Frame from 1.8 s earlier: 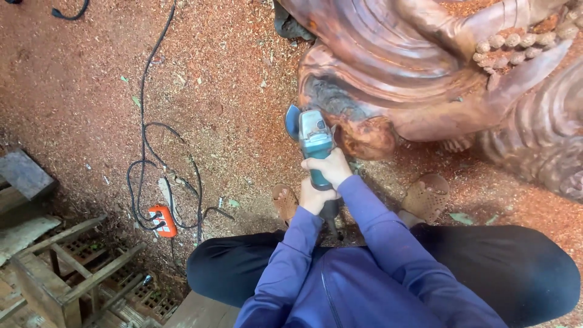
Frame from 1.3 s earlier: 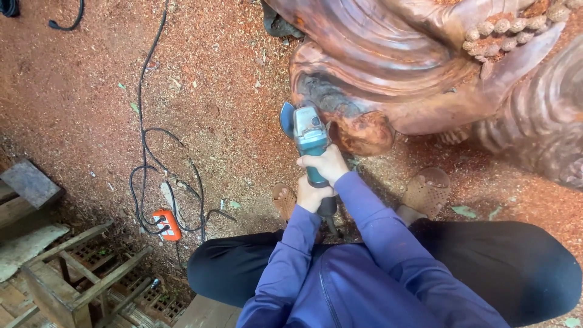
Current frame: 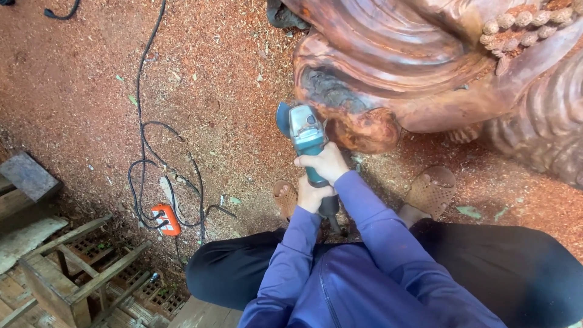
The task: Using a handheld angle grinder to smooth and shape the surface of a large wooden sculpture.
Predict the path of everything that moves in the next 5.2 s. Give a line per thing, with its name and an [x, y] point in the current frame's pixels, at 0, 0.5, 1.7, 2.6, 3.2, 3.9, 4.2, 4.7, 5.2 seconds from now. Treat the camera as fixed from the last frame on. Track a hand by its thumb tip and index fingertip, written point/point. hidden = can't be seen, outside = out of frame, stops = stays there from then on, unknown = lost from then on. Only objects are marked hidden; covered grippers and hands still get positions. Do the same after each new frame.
left hand: [336, 192]/[327, 181] [334, 191]/[325, 179] [340, 191]/[331, 178] [336, 191]/[328, 178] [335, 192]/[326, 180] [343, 201]/[333, 186] [344, 201]/[335, 186] [339, 193]/[330, 176] [313, 180]/[307, 166]
right hand: [293, 163]/[302, 152] [295, 161]/[303, 151] [298, 162]/[307, 152] [292, 166]/[302, 154] [287, 172]/[296, 160] [296, 175]/[303, 160] [296, 176]/[305, 157] [295, 165]/[306, 147] [284, 163]/[294, 138]

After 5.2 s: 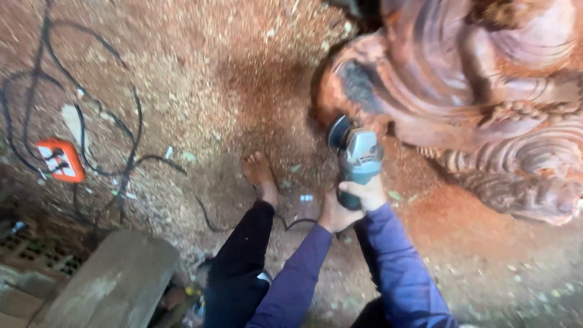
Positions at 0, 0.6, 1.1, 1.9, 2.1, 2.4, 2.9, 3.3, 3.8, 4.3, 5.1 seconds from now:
teal and silver angle grinder: [360, 169] [340, 158] [343, 159] [344, 155] [344, 155] [344, 153] [342, 151] [345, 154] [344, 149] stops
left hand: [365, 212]/[356, 195] [350, 197]/[342, 183] [354, 197]/[346, 183] [359, 191]/[350, 181] [359, 190]/[349, 179] [359, 188]/[349, 177] [359, 189]/[349, 178] [360, 193]/[350, 180] [360, 189]/[349, 176] stops
right hand: [336, 186]/[349, 165] [318, 173]/[325, 155] [321, 176]/[327, 159] [318, 172]/[324, 156] [318, 172]/[324, 155] [319, 173]/[326, 155] [318, 167]/[322, 150] [320, 171]/[325, 151] [320, 168]/[326, 148] [314, 168]/[324, 146] [317, 164]/[325, 147]

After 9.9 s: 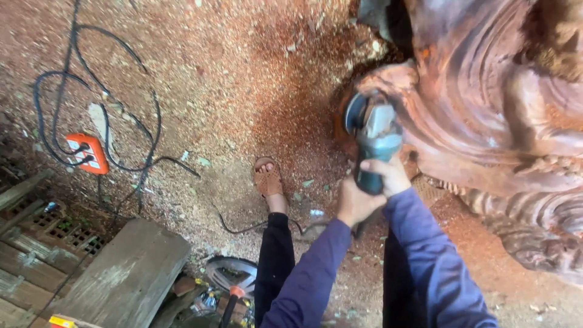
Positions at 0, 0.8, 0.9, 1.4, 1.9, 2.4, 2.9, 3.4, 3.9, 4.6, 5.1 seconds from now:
teal and silver angle grinder: [377, 148] [375, 149] [375, 153] [385, 142] [386, 144] [387, 146] [389, 147] [375, 159] [382, 148] [388, 145] [356, 161]
left hand: [385, 194]/[373, 182] [383, 197]/[371, 179] [380, 199]/[370, 182] [384, 193]/[374, 180] [386, 195]/[377, 182] [388, 195]/[379, 179] [389, 195]/[378, 180] [379, 205]/[368, 186] [380, 195]/[372, 184] [377, 195]/[369, 182] [363, 208]/[352, 189]
right hand: [353, 166]/[361, 142] [351, 170]/[358, 150] [352, 173]/[361, 153] [359, 160]/[367, 142] [361, 163]/[373, 142] [361, 162]/[373, 140] [366, 164]/[373, 145] [351, 168]/[362, 151] [359, 161]/[369, 146] [367, 155]/[374, 141] [340, 171]/[347, 155]

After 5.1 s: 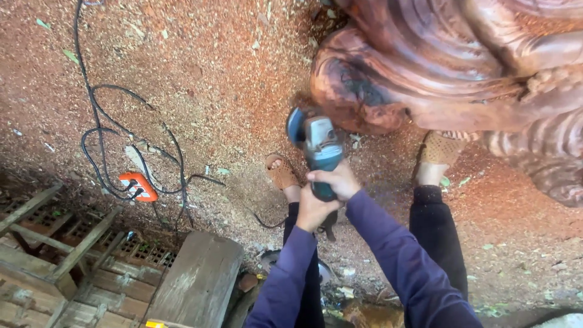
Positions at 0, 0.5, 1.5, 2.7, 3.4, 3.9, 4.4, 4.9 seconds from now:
teal and silver angle grinder: [324, 159] [346, 141] [349, 137] [356, 133] [353, 131] [360, 134] [364, 160] [369, 178]
left hand: [346, 202]/[333, 185] [351, 193]/[344, 179] [354, 184]/[346, 172] [362, 188]/[356, 175] [359, 185]/[353, 172] [355, 187]/[349, 168] [348, 207]/[345, 192] [348, 222]/[346, 209]
right hand: [304, 176]/[312, 157] [321, 160]/[330, 145] [324, 155]/[333, 138] [329, 153]/[340, 142] [328, 150]/[339, 135] [333, 154]/[344, 140] [339, 180]/[348, 169] [343, 199]/[350, 184]

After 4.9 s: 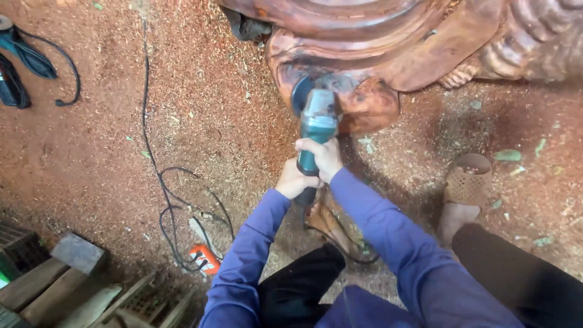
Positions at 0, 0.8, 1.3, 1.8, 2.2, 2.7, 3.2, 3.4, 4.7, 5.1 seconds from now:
teal and silver angle grinder: [317, 128] [313, 129] [296, 139] [309, 133] [307, 141] [298, 148] [315, 135] [319, 132] [308, 144] [303, 145]
left hand: [322, 183]/[317, 171] [329, 184]/[322, 172] [326, 188]/[317, 177] [328, 185]/[322, 173] [329, 188]/[320, 177] [326, 194]/[317, 183] [333, 186]/[326, 173] stops
right hand: [290, 141]/[302, 136] [289, 149]/[299, 141] [282, 163]/[291, 155] [292, 153]/[301, 146] [290, 162]/[298, 151] [281, 171]/[292, 157] [298, 153]/[306, 146] [300, 151]/[307, 145] [291, 167]/[298, 152] [291, 167]/[298, 153]

